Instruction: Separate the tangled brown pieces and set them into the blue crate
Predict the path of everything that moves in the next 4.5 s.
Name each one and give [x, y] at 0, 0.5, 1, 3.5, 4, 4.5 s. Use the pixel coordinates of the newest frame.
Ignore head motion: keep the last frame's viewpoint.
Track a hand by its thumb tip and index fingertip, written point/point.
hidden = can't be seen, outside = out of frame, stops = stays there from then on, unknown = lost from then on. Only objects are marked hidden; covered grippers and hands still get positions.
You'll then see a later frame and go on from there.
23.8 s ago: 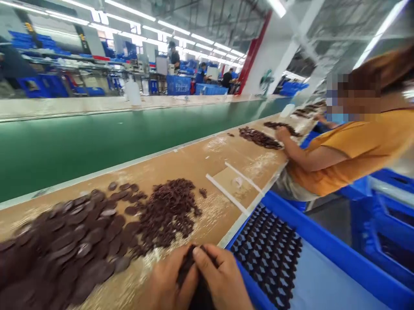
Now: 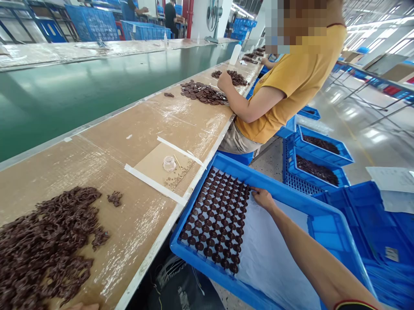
right hand: [249, 191]/[250, 189] [258, 192]/[258, 191] [187, 246]/[183, 230] unknown

